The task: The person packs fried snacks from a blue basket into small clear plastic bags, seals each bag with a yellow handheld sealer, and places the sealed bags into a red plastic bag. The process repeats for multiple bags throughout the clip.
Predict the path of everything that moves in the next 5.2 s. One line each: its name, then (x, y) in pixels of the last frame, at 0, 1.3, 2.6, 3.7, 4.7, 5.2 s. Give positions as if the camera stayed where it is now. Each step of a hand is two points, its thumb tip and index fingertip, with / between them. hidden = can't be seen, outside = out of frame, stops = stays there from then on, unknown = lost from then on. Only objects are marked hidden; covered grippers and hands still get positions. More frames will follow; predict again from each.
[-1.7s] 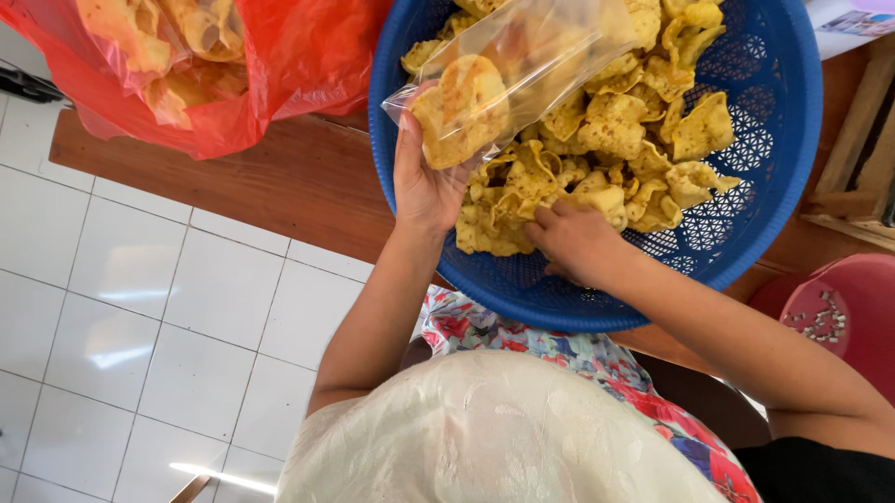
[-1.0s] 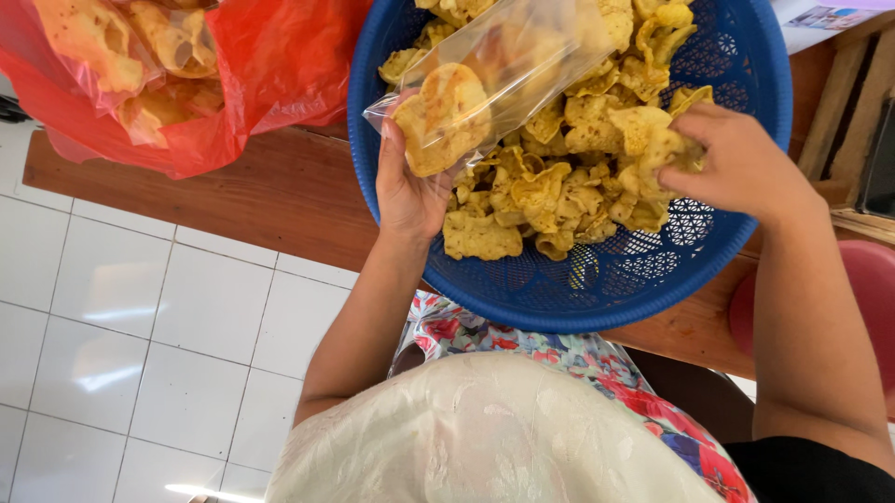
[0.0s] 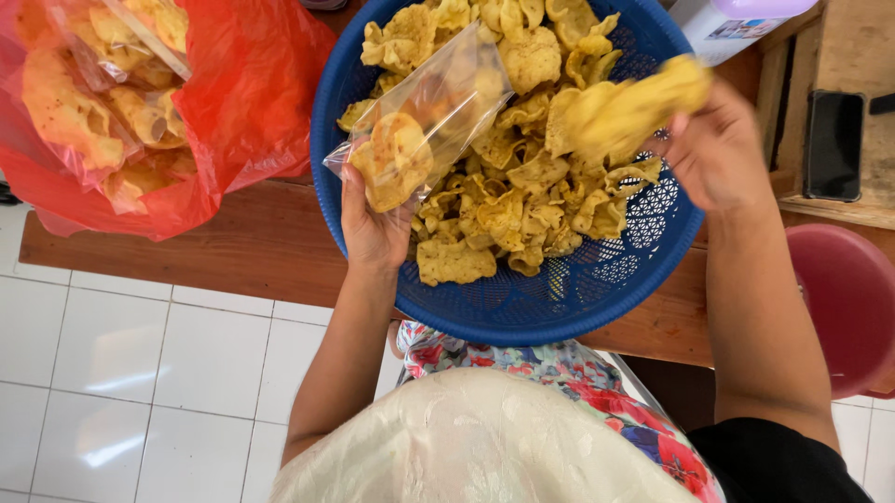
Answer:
small clear plastic bag with snack inside: (422, 126) (483, 165) (430, 135) (472, 161) (422, 126) (380, 107)
long yellow fried cracker: (636, 109) (667, 138) (615, 139) hidden hidden hidden
left hand: (342, 167)/(368, 137) (404, 183)/(409, 158) (360, 170)/(371, 146) (406, 179)/(404, 154) (378, 171)/(381, 152) (338, 171)/(336, 153)
right hand: (672, 121)/(662, 91) (721, 143)/(682, 108) (543, 202)/(542, 175) (648, 102)/(621, 99) (655, 93)/(622, 109) (516, 177)/(529, 157)

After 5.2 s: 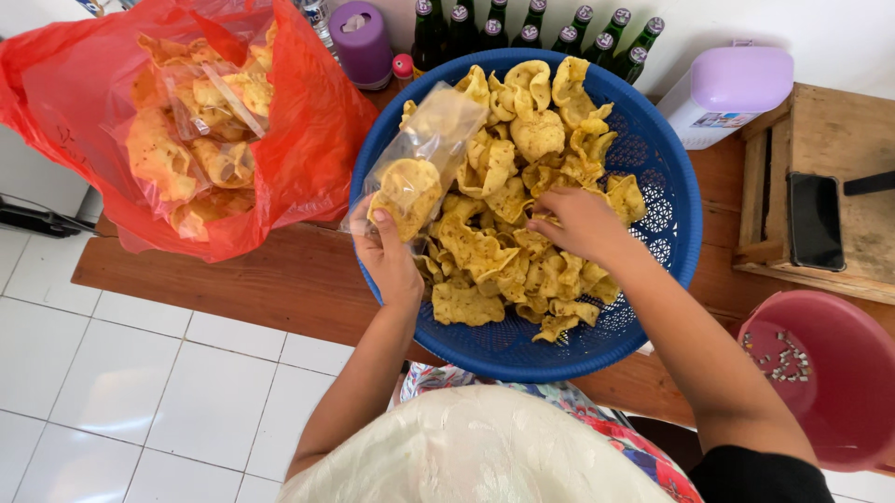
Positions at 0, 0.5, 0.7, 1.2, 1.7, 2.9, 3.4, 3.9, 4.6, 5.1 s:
small clear plastic bag with snack inside: (420, 163) (393, 164) (395, 164) (395, 165) (408, 173) (402, 172) (420, 182) (439, 206) (435, 208) (450, 213)
broad oval yellow fried cracker: (527, 85) (527, 85) (527, 85) (516, 81) (527, 76) (551, 59) (535, 140) (559, 155) (583, 218) (597, 235)
left hand: (379, 213)/(378, 198) (358, 216)/(357, 199) (358, 219)/(357, 200) (369, 220)/(366, 205) (374, 215)/(376, 204) (353, 211)/(354, 196) (367, 210)/(368, 192) (380, 219)/(378, 199) (383, 216)/(390, 208) (389, 217)/(397, 204)
right hand: (530, 230)/(541, 213) (512, 223)/(520, 201) (484, 176)/(493, 156) (514, 83)/(532, 73) (561, 61)/(564, 54) (563, 39)/(565, 30) (550, 116)/(539, 100) (541, 113)/(541, 102) (519, 192)/(505, 166) (537, 206)/(527, 207)

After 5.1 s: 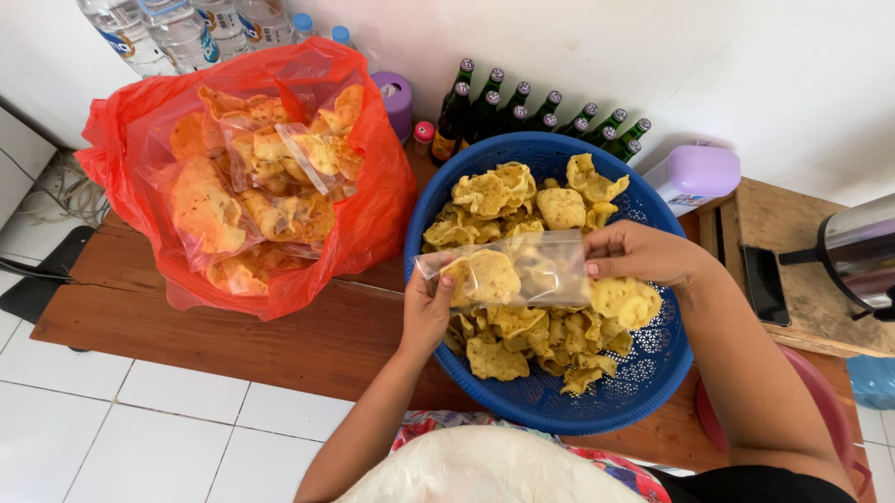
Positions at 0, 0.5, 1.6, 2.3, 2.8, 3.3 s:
small clear plastic bag with snack inside: (506, 272) (513, 281) (543, 305) (548, 305) (530, 303) (525, 312)
broad oval yellow fried cracker: (624, 300) (617, 312) (632, 285) (614, 261) (597, 291) (565, 298)
left hand: (449, 272)/(452, 260) (456, 286)/(452, 270) (525, 334)/(528, 290) (527, 328)/(522, 288) (523, 312)/(513, 287) (523, 319)/(512, 286)
right hand: (587, 273)/(574, 273) (576, 286)/(568, 291) (621, 246)/(601, 256) (609, 241)/(612, 227) (601, 265)/(582, 257) (571, 281)/(558, 267)

